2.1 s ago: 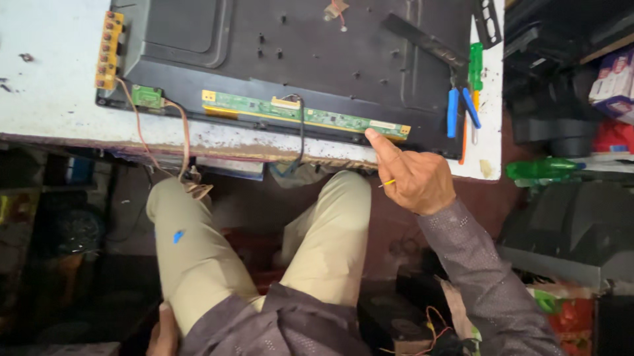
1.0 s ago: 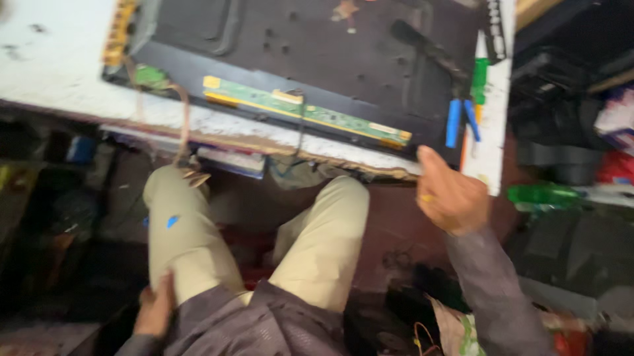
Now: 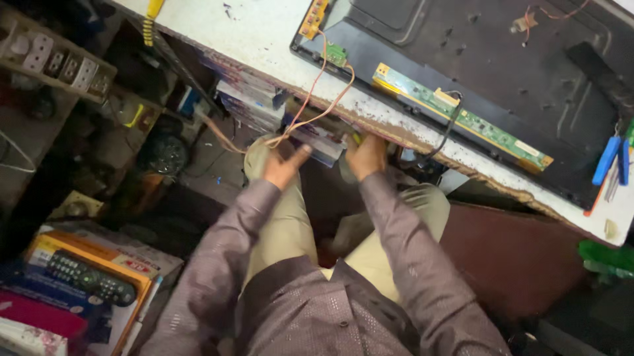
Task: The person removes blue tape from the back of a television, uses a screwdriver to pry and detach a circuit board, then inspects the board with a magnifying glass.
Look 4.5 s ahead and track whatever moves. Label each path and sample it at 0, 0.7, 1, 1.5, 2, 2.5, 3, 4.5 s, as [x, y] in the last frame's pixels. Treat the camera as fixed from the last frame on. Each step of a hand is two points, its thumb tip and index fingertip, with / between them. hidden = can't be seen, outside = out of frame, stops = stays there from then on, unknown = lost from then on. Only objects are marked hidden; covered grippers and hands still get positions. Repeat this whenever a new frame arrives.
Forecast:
small yellow screwdriver: [357, 139] [335, 161] hidden hidden hidden hidden hidden hidden
black magnifying glass: hidden hidden hidden hidden hidden hidden [341, 191] [445, 155]
wooden tool drawer: [332, 127] [317, 162] [271, 148] [271, 148] [271, 148] [328, 136] hidden hidden
red and orange wire bundle: [282, 133] [294, 127] stops
left hand: [318, 134]/[296, 122] [324, 177]/[335, 175] [327, 172]/[341, 174] [283, 140]/[303, 140] unknown
right hand: [341, 124]/[351, 113] [324, 152]/[325, 149] [307, 91]/[313, 92] [309, 91]/[315, 92] [333, 114]/[338, 115] [347, 137]/[351, 140] [342, 176]/[342, 177] [315, 182]/[309, 183]

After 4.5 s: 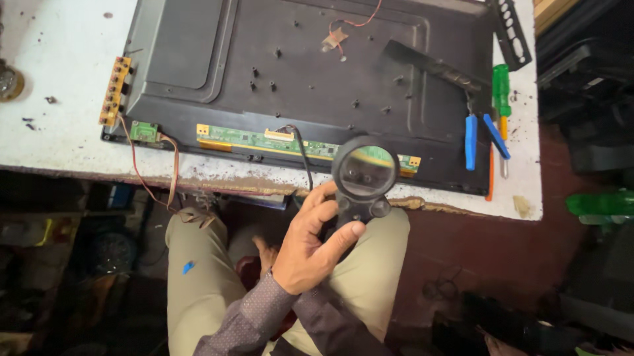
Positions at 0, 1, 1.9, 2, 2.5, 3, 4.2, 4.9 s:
small yellow screwdriver: hidden [251, 249] [248, 262] [248, 262] [251, 264] hidden hidden [284, 265]
black magnifying glass: [365, 180] [375, 201] [428, 210] [426, 209] [429, 209] [426, 209] [424, 210] [417, 208]
left hand: [359, 230]/[358, 213] [372, 249]/[371, 223] [420, 255]/[420, 223] [421, 254]/[420, 222] [420, 255]/[419, 224] [417, 254]/[417, 226] [415, 255]/[415, 226] [409, 254]/[410, 226]
right hand: [250, 250]/[247, 252] [227, 251]/[234, 248] [232, 259]/[242, 256] [232, 259]/[242, 256] [231, 262]/[240, 258] [233, 263]/[241, 259] [234, 265]/[240, 259] [269, 271]/[272, 263]

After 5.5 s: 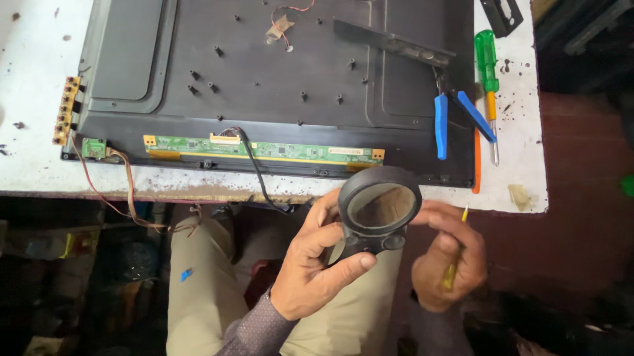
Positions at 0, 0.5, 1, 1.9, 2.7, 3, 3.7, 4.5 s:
small yellow screwdriver: [455, 257] [479, 200] [475, 204] [471, 201] [467, 202] [467, 201] [478, 194] hidden
black magnifying glass: [377, 213] [392, 213] [395, 210] [393, 207] [386, 208] [384, 207] [261, 201] [138, 181]
left hand: [373, 265]/[374, 230] [387, 265]/[388, 233] [388, 263]/[387, 230] [384, 260]/[385, 227] [377, 261]/[379, 229] [374, 260]/[377, 228] [261, 252]/[260, 233] [144, 233]/[145, 207]
right hand: [443, 233]/[437, 214] [466, 184]/[470, 160] [459, 173]/[467, 176] [456, 172]/[461, 176] [452, 171]/[457, 176] [451, 170]/[457, 174] [463, 170]/[460, 174] [514, 164]/[501, 172]

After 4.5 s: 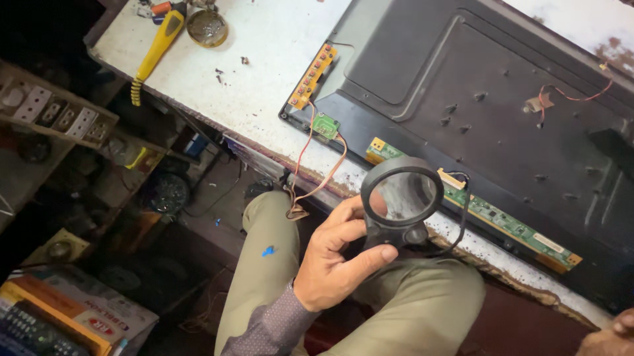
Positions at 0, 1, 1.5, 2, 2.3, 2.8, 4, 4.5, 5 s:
black magnifying glass: [399, 205] [386, 191] [393, 203] [393, 202] [393, 200] [392, 192] [407, 211] [416, 217] [440, 229]
left hand: [390, 258]/[394, 231] [370, 242]/[374, 217] [374, 251]/[380, 223] [374, 251]/[380, 225] [374, 249]/[381, 222] [375, 242]/[381, 217] [389, 259]/[396, 235] [401, 267]/[407, 244] [421, 278]/[426, 255]
right hand: outside/[625, 314] outside outside outside outside outside outside stops

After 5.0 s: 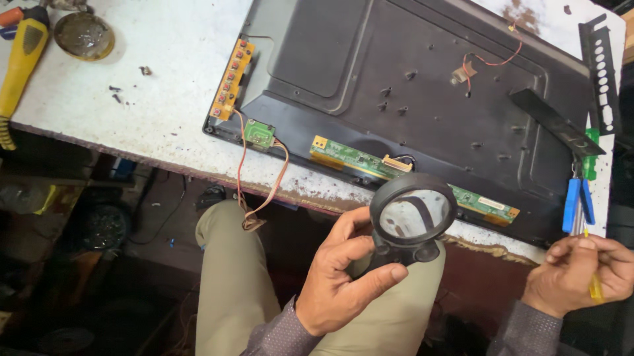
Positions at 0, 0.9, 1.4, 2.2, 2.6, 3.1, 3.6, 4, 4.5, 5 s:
small yellow screwdriver: [592, 272] [592, 274] [592, 273] [592, 275] [592, 275] [585, 283] [454, 245] [447, 232] [437, 231] [436, 228]
black magnifying glass: [410, 221] [422, 223] [433, 224] [428, 224] [429, 224] [427, 225] [421, 230] stops
left hand: [402, 277]/[401, 250] [414, 278]/[414, 252] [425, 278]/[424, 251] [422, 278]/[423, 249] [422, 278]/[423, 249] [420, 278]/[419, 250] [414, 284]/[414, 258] stops
right hand: [587, 241]/[584, 247] [589, 241]/[591, 245] [588, 242]/[591, 245] [588, 241]/[585, 247] [588, 242]/[585, 247] [591, 250]/[590, 247] [431, 221]/[447, 212] [421, 206]/[439, 193] [413, 210]/[437, 194] [412, 212]/[432, 196]

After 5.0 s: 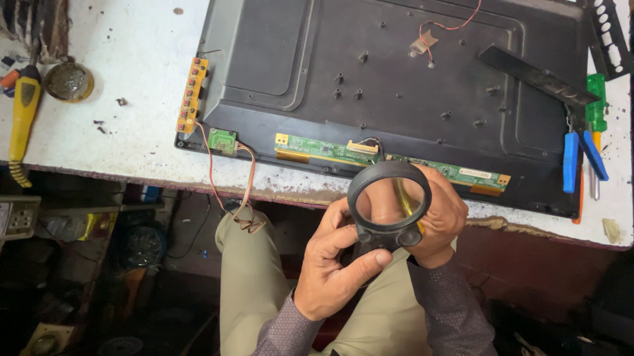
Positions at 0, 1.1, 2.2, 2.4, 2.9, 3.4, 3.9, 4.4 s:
small yellow screwdriver: [409, 206] [409, 204] [409, 203] [411, 203] [442, 226] [472, 221] [476, 218] [487, 219]
black magnifying glass: [387, 208] [388, 207] [389, 205] [390, 206] [411, 212] [429, 214] [438, 214] [449, 216]
left hand: [388, 261]/[386, 235] [389, 259]/[387, 233] [389, 257]/[388, 231] [391, 258]/[389, 232] [411, 266]/[409, 240] [428, 269]/[424, 242] [437, 271]/[428, 246] [447, 273]/[435, 249]
right hand: [382, 193]/[403, 173] [381, 193]/[404, 172] [383, 192]/[403, 171] [383, 191]/[404, 172] [419, 198]/[432, 199] [448, 206]/[460, 206] [458, 203]/[468, 207] [471, 201]/[477, 208]

